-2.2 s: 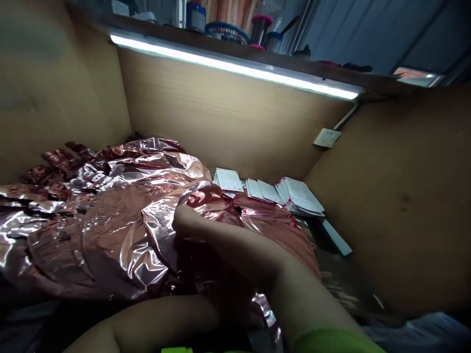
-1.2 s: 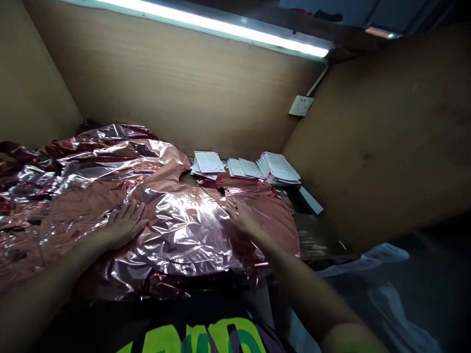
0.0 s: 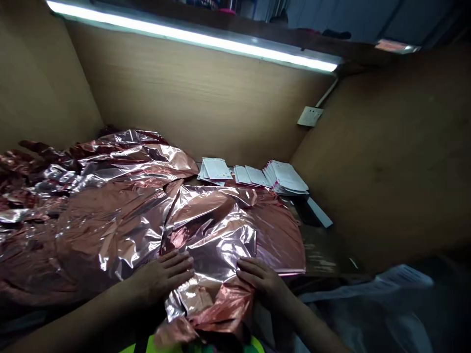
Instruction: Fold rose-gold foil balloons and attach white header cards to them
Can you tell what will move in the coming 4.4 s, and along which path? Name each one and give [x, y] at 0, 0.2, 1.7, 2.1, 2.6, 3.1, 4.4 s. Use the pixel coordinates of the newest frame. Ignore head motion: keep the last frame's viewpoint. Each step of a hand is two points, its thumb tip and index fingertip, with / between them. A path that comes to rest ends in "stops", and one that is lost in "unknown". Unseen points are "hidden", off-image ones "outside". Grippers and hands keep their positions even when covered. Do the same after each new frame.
rose-gold foil balloon: [211, 255] [213, 255] [212, 240] [222, 241] [221, 239] [223, 241] [215, 229]
left hand: [176, 284]/[197, 271] [174, 277]/[186, 274] [174, 248]/[172, 239] [191, 258]/[207, 249] [197, 238]/[195, 229] [213, 266]/[203, 233] [201, 248]/[197, 261]
right hand: [247, 283]/[237, 273] [247, 274]/[240, 268] [247, 244]/[252, 247] [252, 262]/[246, 245] [249, 231]/[252, 235] [239, 230]/[243, 220] [224, 253]/[228, 263]

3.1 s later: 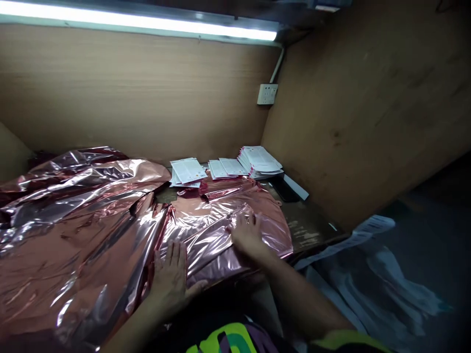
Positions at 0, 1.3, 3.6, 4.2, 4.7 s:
rose-gold foil balloon: [208, 247] [195, 239] [260, 208] [270, 196] [269, 191]
white printed card sleeve: hidden hidden [278, 148] [267, 155] [263, 155]
left hand: [201, 278]/[185, 246] [182, 266]/[182, 280] [250, 200]/[244, 196] [257, 162]/[251, 163] [252, 159]/[246, 159]
right hand: [221, 231]/[224, 218] [209, 262]/[216, 270] [267, 206]/[258, 203] [276, 195]/[268, 195] [276, 194]/[268, 195]

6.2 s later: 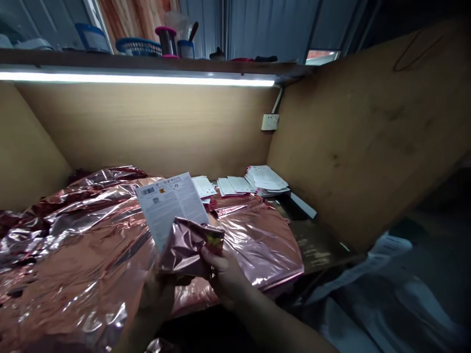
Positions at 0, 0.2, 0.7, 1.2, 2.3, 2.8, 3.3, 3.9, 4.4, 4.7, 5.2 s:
rose-gold foil balloon: [191, 248] [177, 256] [184, 246] [199, 244] [169, 289] hidden hidden hidden hidden hidden hidden
white printed card sleeve: hidden [172, 219] [168, 227] [95, 256] [141, 250] [159, 248] [203, 261] [201, 271] [200, 272] stops
right hand: [199, 251]/[194, 245] [185, 252]/[183, 254] [190, 244]/[188, 248] [201, 246]/[199, 249] [165, 329]/[155, 277] [147, 352]/[157, 275] [216, 313]/[210, 286] [223, 288]/[225, 290] [223, 288]/[221, 291] [225, 285]/[223, 289] [225, 285]/[219, 276]

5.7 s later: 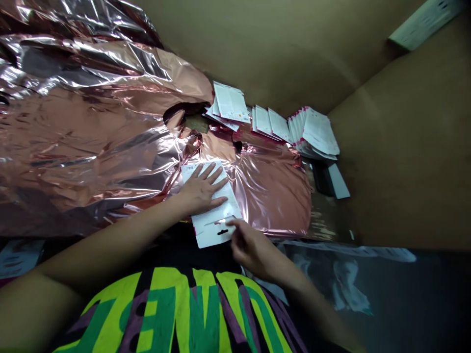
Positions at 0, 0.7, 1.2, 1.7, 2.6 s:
white printed card sleeve: [211, 203] [213, 203] [212, 202] [210, 197] [217, 184]
left hand: [227, 198]/[228, 178] [227, 199]/[230, 179] [213, 218]/[215, 207] [198, 231]/[202, 224] [200, 173]/[209, 156]
right hand: [236, 241]/[227, 228] [237, 236]/[229, 224] [224, 225]/[224, 226] [222, 227]/[218, 222] [198, 227]/[254, 182]

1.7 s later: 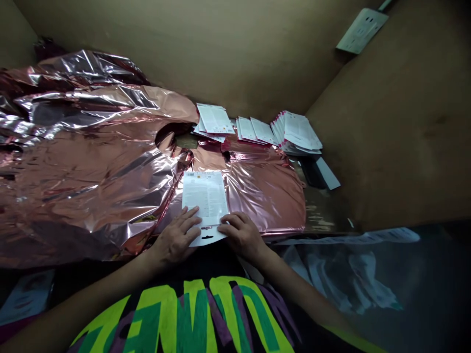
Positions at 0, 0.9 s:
white printed card sleeve: [205, 207] [205, 192]
left hand: [198, 241]/[201, 233] [186, 185]/[192, 169]
right hand: [220, 233]/[216, 229] [196, 235]/[238, 186]

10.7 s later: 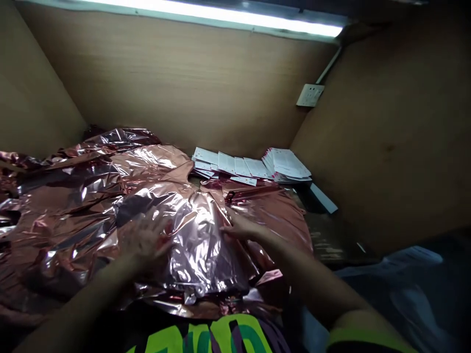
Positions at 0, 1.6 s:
rose-gold foil balloon: [193, 240] [200, 234]
left hand: [173, 240]/[170, 215] [159, 247]/[162, 252]
right hand: [222, 225]/[221, 205] [232, 247]/[238, 252]

